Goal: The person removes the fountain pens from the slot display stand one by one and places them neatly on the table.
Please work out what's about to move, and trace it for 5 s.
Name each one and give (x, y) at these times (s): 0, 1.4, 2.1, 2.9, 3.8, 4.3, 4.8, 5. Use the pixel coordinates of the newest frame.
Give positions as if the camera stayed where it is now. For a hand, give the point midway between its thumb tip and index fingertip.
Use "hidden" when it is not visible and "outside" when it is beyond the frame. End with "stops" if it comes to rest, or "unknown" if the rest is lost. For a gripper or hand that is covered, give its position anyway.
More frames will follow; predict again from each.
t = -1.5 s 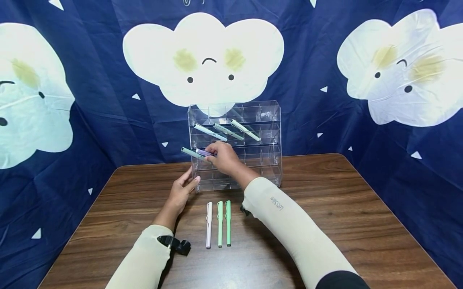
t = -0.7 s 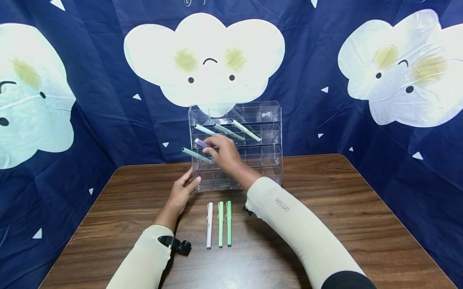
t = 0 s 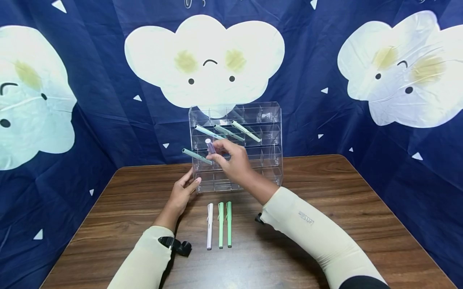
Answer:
purple fountain pen: (212, 150) (246, 194) (249, 206) (244, 215) (242, 222) stops
right hand: (202, 153) (230, 181) (236, 193) (234, 203) (230, 210) stops

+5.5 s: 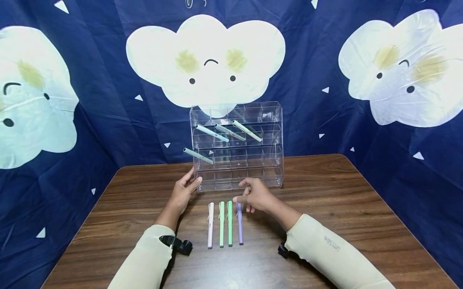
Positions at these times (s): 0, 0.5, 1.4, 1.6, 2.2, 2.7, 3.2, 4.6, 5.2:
teal fountain pen: (198, 156) (198, 156) (198, 156) (198, 156) (196, 154) (196, 154) (200, 147) (221, 161) (235, 178)
right hand: (229, 194) (219, 175) (195, 154) (193, 154) (189, 155) (188, 155) (191, 147) (213, 149) (226, 163)

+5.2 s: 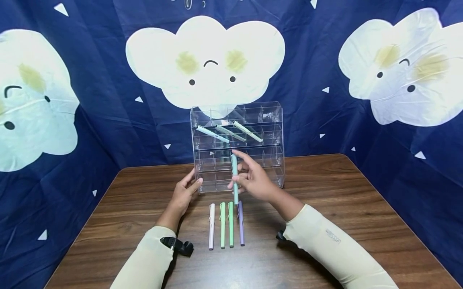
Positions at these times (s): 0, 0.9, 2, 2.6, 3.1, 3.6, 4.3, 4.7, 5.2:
teal fountain pen: (235, 179) (250, 210) (249, 221) stops
right hand: (226, 164) (240, 197) (240, 209) (239, 211) (240, 210) (240, 209) (240, 206) (241, 201) (243, 186)

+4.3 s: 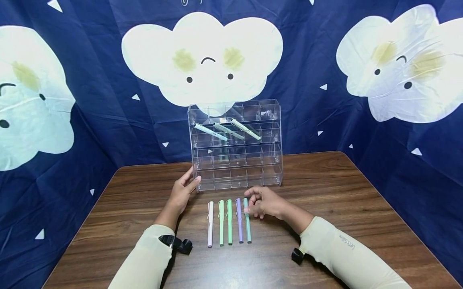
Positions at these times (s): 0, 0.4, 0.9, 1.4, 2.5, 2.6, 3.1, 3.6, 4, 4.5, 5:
cream fountain pen: (246, 129) (246, 129) (246, 129) (246, 129) (244, 128) (244, 127) (243, 127) (243, 127) (245, 122) (244, 117) (244, 112)
right hand: (239, 204) (239, 199) (242, 184) (246, 158) (237, 127) (235, 127) (233, 128) (234, 128) (236, 123) (235, 117) (234, 111)

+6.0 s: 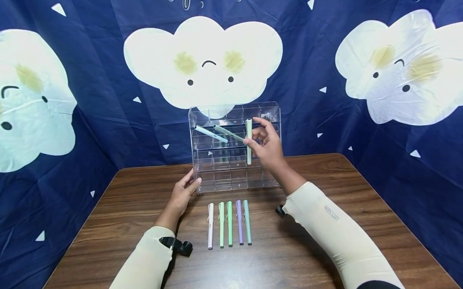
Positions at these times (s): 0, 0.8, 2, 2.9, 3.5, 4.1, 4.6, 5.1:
cream fountain pen: (249, 142) (251, 173) (256, 211) (255, 219) stops
right hand: (242, 129) (242, 157) (245, 198) (245, 206) stops

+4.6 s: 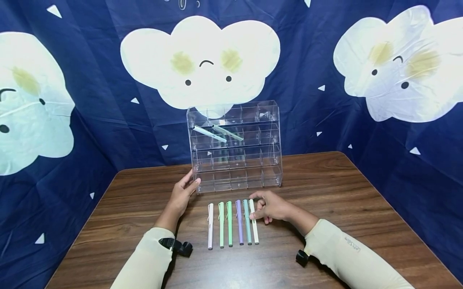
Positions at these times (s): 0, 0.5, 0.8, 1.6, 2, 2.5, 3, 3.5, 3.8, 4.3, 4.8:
right hand: (244, 209) (243, 207) (244, 203) (248, 183) (248, 169) (237, 149) (230, 135) (223, 131) (221, 130) (218, 132) (217, 132)

